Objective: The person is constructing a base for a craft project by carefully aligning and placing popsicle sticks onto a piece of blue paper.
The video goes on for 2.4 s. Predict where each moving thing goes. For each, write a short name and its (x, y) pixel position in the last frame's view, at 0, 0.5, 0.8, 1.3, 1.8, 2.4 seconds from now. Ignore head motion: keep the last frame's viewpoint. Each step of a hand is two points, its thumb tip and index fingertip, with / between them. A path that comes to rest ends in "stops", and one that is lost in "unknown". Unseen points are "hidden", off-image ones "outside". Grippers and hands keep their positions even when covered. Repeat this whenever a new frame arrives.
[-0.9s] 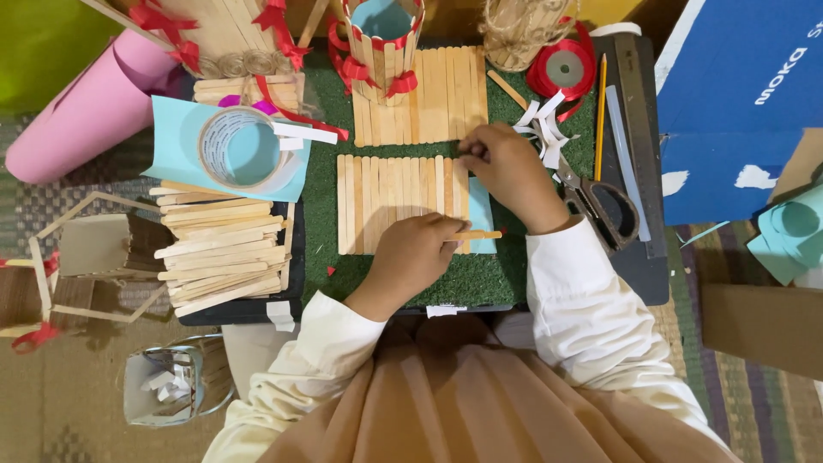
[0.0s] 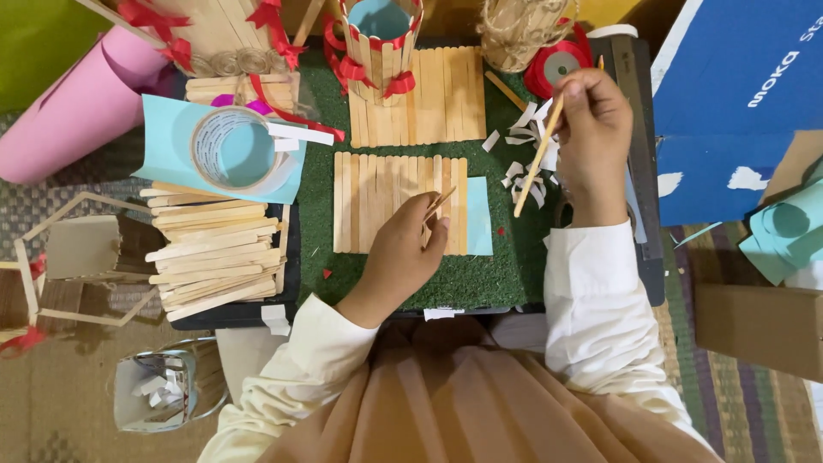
wooden popsicle stick: (539, 154) (468, 209) stops
left hand: (443, 224)/(439, 197) (451, 240)/(437, 211) (452, 239)/(438, 210) (460, 247)/(440, 210) (461, 247)/(439, 210) (460, 240)/(443, 211)
right hand: (570, 84)/(561, 87) (474, 155)/(473, 153) (476, 162)/(473, 159) (471, 163)/(469, 160) (470, 163)/(469, 158) (467, 164)/(472, 150)

